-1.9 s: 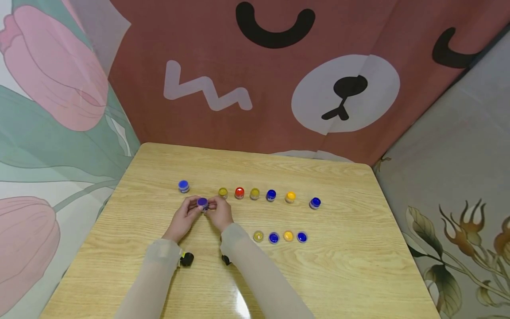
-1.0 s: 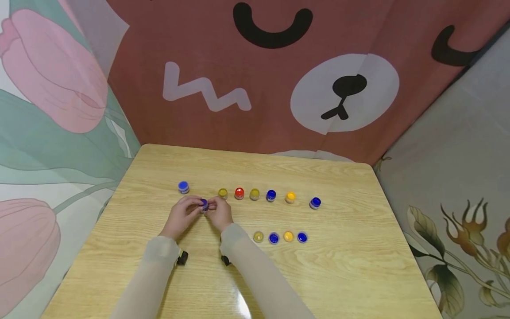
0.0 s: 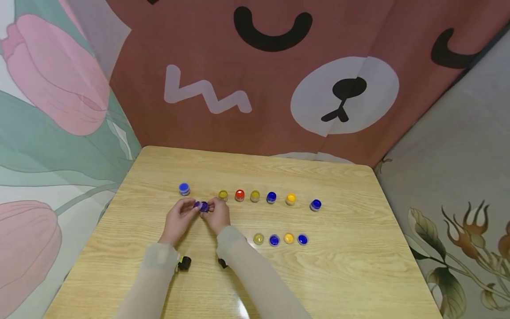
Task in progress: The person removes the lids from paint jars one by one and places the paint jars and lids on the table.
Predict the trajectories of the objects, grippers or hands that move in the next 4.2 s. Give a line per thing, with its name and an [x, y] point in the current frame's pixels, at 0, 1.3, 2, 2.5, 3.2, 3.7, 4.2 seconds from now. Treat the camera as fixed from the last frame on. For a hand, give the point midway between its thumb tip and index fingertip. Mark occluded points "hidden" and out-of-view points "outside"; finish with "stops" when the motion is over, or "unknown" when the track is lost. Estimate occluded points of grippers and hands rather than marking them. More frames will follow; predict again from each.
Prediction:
purple paint jar: [205, 207] [206, 196] stops
purple jar lid: [198, 205] [202, 229] [204, 232] stops
left hand: [199, 204] [204, 229] [205, 232] [203, 232] [181, 206] [180, 196] [182, 195]
right hand: [206, 210] [211, 203] [211, 204] [211, 205] [201, 208] [192, 203] [188, 198]

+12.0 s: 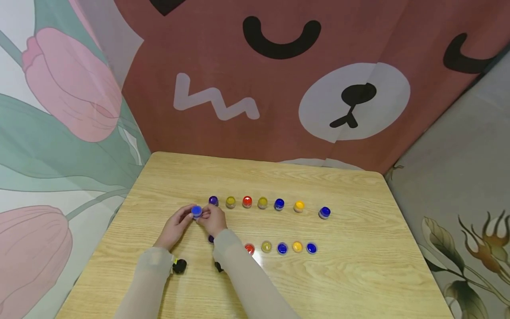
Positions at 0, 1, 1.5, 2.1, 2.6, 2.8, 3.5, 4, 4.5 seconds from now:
blue jar lid: [197, 210] [196, 211] [197, 210] [197, 210] [188, 209] [182, 212] [188, 232] [192, 240] [195, 241]
left hand: [196, 209] [194, 207] [198, 213] [198, 211] [190, 207] [186, 211] [191, 232] [194, 240] unknown

